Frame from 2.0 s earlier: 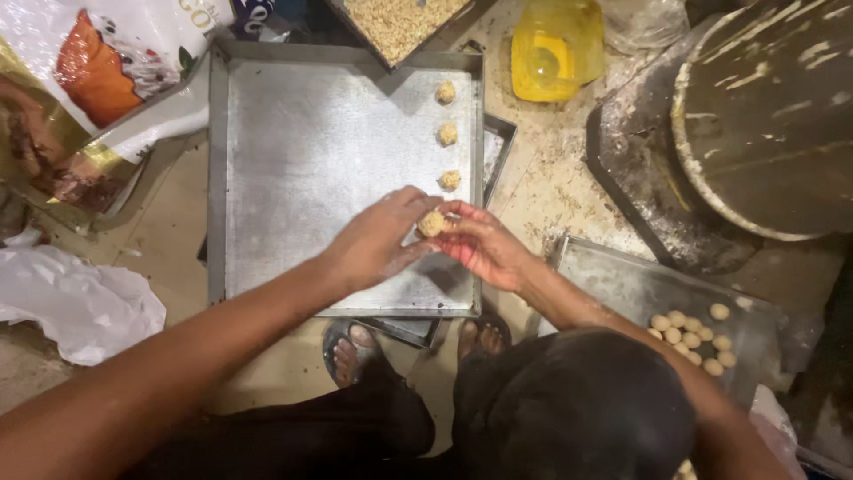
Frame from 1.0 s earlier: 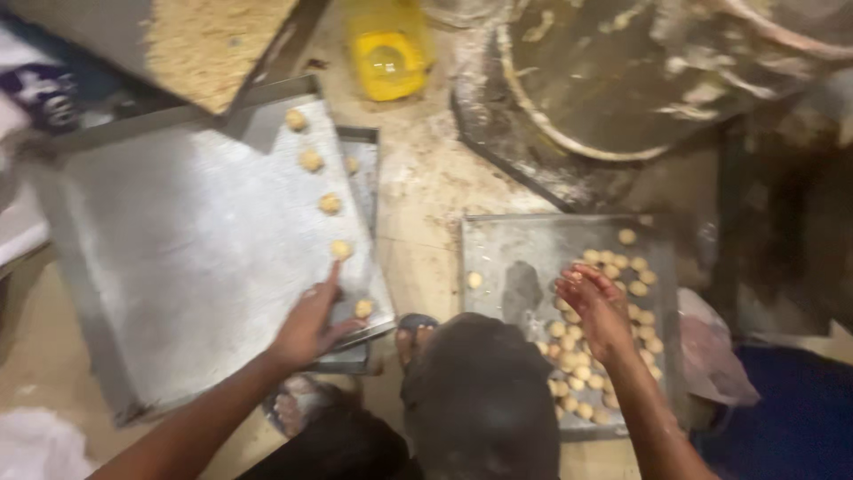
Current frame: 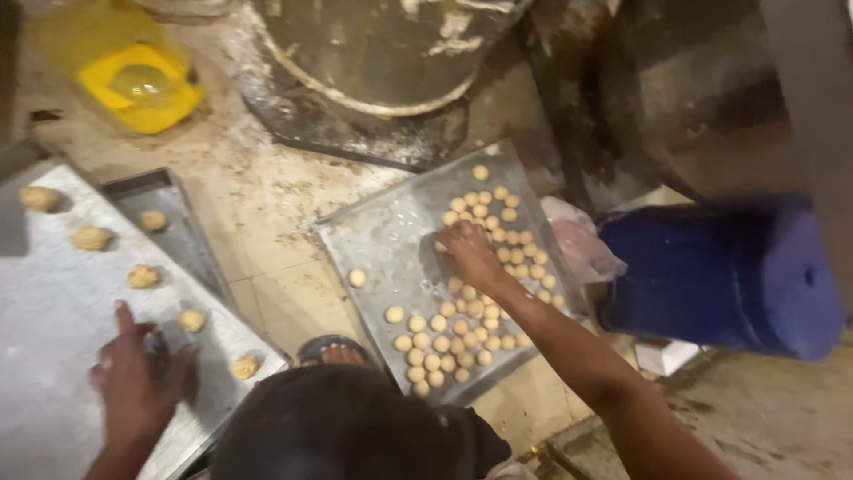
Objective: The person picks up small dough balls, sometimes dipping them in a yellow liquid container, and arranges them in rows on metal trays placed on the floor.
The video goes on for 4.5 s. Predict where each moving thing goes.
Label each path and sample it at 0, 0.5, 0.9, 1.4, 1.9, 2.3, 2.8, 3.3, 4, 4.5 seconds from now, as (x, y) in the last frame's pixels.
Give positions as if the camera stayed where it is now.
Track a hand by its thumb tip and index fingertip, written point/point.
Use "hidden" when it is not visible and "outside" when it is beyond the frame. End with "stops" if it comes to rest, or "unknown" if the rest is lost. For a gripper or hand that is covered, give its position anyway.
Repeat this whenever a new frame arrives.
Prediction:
dough ball: (441, 244) (297, 173) (123, 42) (124, 36) (124, 28) outside outside outside (4, 254) outside
left hand: (197, 351)/(123, 310) (92, 439)/(101, 381) (120, 469)/(110, 433) (107, 469)/(99, 437) (89, 344)/(92, 307) (102, 409)/(102, 372) (77, 451)/(65, 421) outside (32, 262)/outside (46, 223)/outside
right hand: (447, 259)/(436, 239) (307, 183)/(293, 162) (121, 45)/(113, 27) (139, 50)/(136, 49) (127, 17)/(124, 20) outside outside outside (58, 245)/(42, 232) (273, 234)/(267, 216)

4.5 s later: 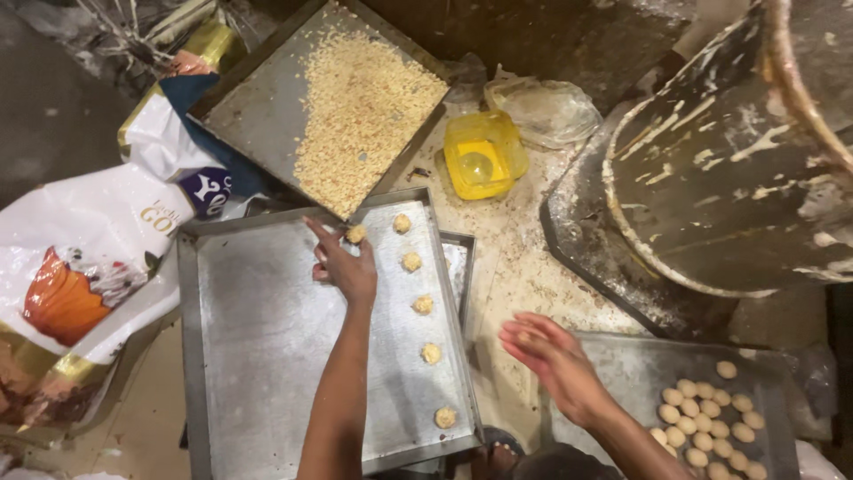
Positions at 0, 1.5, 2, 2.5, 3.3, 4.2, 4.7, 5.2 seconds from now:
dough ball: (356, 233) (367, 221) stops
dough ball: hidden (670, 426) (503, 135) (490, 129) (469, 119) hidden hidden (365, 141)
left hand: (368, 242)/(303, 223) (505, 186)/(468, 125) (291, 224)/(287, 185) (271, 398)/(274, 368) (299, 388)/(304, 360) (266, 413)/(271, 378) (294, 374)/(302, 343) (316, 328)/(323, 307)
right hand: (523, 337)/(517, 316) (665, 432)/(667, 411) (507, 151)/(506, 137) (466, 126)/(474, 122) (477, 118)/(468, 105) (483, 117)/(483, 109) (342, 161)/(327, 156) (378, 143)/(368, 128)

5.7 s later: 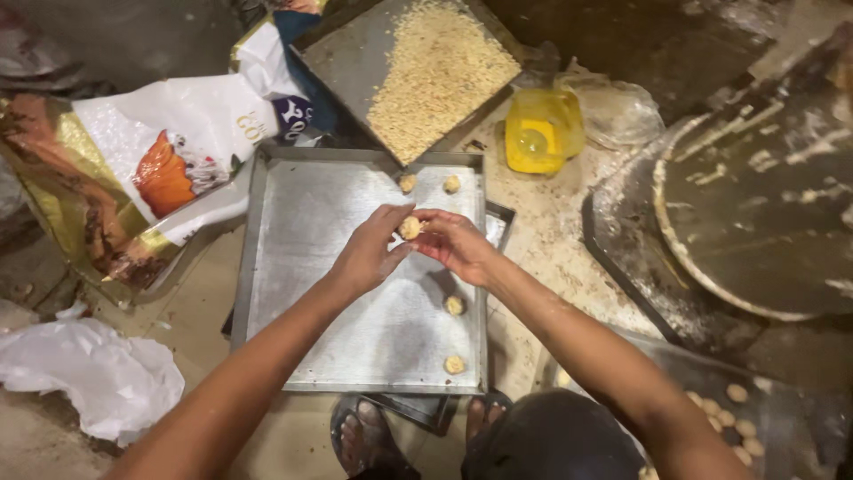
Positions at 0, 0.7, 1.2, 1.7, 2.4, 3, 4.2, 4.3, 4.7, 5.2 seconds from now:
dough ball: hidden hidden (691, 441) (663, 422) (556, 133) (539, 129) (482, 104) (476, 101) (468, 90) (457, 117)
left hand: (413, 247)/(412, 205) (412, 231)/(399, 213) (391, 228)/(396, 199) (310, 102)/(306, 75) (485, 83)/(473, 35) (466, 125)/(462, 102) (376, 128)/(364, 132) (381, 126)/(370, 128) (384, 118)/(372, 121) (355, 114)/(350, 116)
right hand: (426, 224)/(414, 216) (627, 381)/(618, 366) (678, 447)/(693, 429) (656, 416)/(668, 406) (553, 136)/(553, 124) (538, 130)/(543, 127) (487, 105)/(479, 97) (483, 106)/(475, 92) (480, 94)/(470, 79) (459, 125)/(455, 113)

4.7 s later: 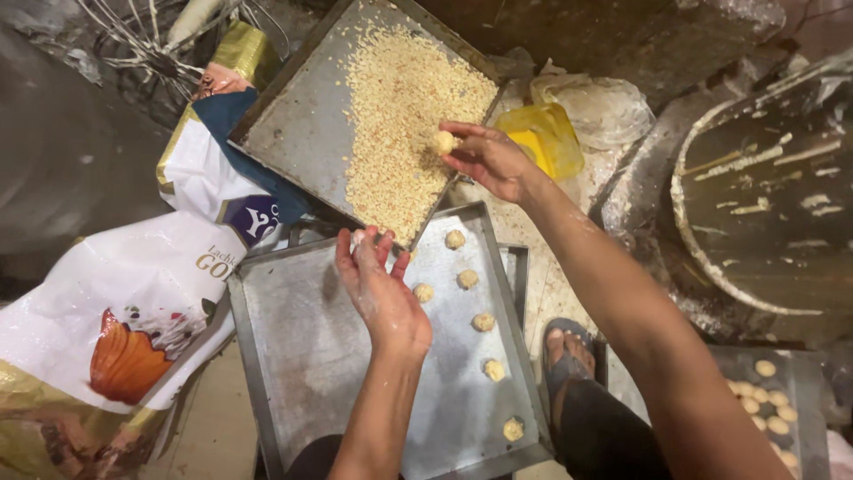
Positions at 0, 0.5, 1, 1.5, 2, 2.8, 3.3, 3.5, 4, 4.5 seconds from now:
dough ball: (444, 141) (437, 170) (443, 162) (443, 318) (440, 333) stops
dough ball: (609, 425) (609, 425) (609, 425) (609, 425) (609, 425) (609, 425) (603, 438) outside (659, 472) (455, 313)
dough ball: outside outside outside outside outside outside outside outside (654, 471) (550, 195)
left hand: (360, 238)/(345, 229) (324, 249)/(318, 236) (290, 259)/(296, 238) (269, 276)/(288, 244) (270, 275)/(294, 243) (416, 247)/(398, 220) (545, 310)/(534, 274) (527, 312)/(522, 277) (551, 343)/(545, 322) (463, 299)/(470, 288)
right hand: (459, 146)/(442, 129) (442, 179)/(434, 166) (454, 170)/(442, 147) (444, 332)/(438, 306) (461, 344)/(453, 317) (700, 427)/(707, 423) (615, 454)/(622, 430) outside/(655, 466) (642, 478)/(656, 460) (555, 210)/(546, 174)

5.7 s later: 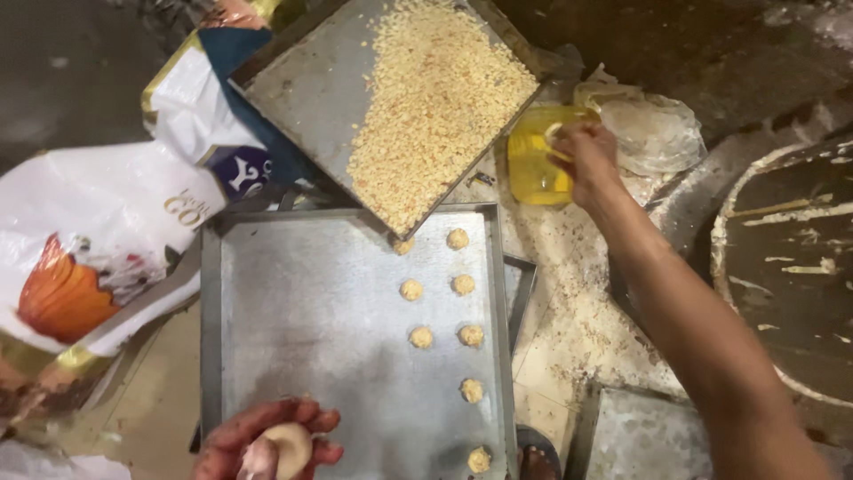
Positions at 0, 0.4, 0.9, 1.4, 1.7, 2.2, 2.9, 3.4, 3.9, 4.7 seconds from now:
dough ball: (285, 449) outside (188, 445) (238, 338) (303, 348) (382, 355) (577, 163) (562, 146) (548, 130) (484, 107)
dough ball: (554, 133) (505, 130) (439, 125) (434, 209) (402, 386) (420, 386) stops
left hand: (263, 431)/(292, 398) outside/(264, 445) (182, 410)/(205, 369) (237, 306)/(243, 292) (324, 343)/(319, 312) (356, 316)/(388, 305) (380, 303)/(388, 280) (372, 306)/(378, 280) (372, 303)/(384, 286) (350, 300)/(364, 282)
right hand: (550, 131)/(554, 126) (430, 152)/(416, 130) (452, 130)/(441, 102) (442, 223)/(431, 191) (408, 399)/(398, 372) (420, 379)/(410, 342) (567, 173)/(571, 149) (551, 168)/(545, 155) (544, 139)/(541, 121) (494, 116)/(482, 86)

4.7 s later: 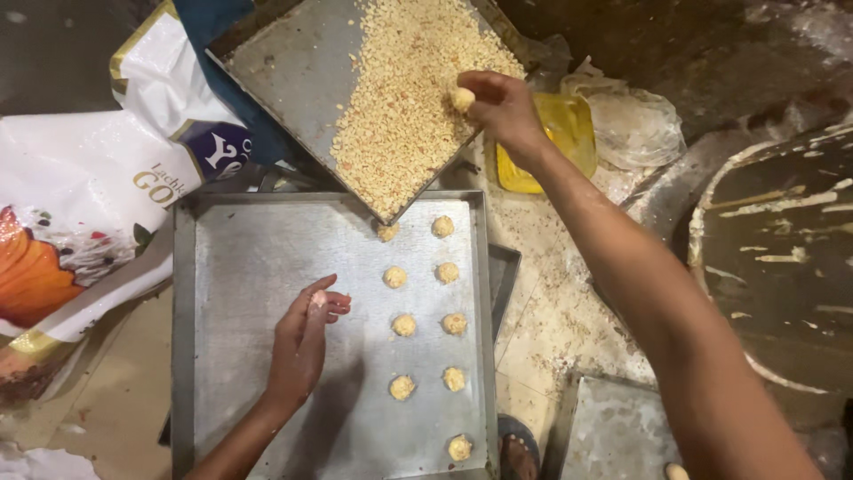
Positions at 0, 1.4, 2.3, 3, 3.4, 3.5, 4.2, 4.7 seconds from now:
dough ball: (461, 99) (442, 124) (399, 325) (388, 430) (472, 457) stops
left hand: (320, 299)/(337, 280) (314, 325)/(323, 298) (310, 338)/(316, 313) (333, 351)/(334, 324) (368, 422)/(381, 392) (366, 411)/(385, 376) (316, 288)/(324, 262) (317, 334)/(331, 307)
right hand: (473, 110)/(460, 78) (451, 115)/(445, 104) (418, 322)/(407, 294) (405, 428)/(387, 396) (427, 257)/(422, 260) (412, 178)/(410, 159) (655, 467)/(657, 462) outside

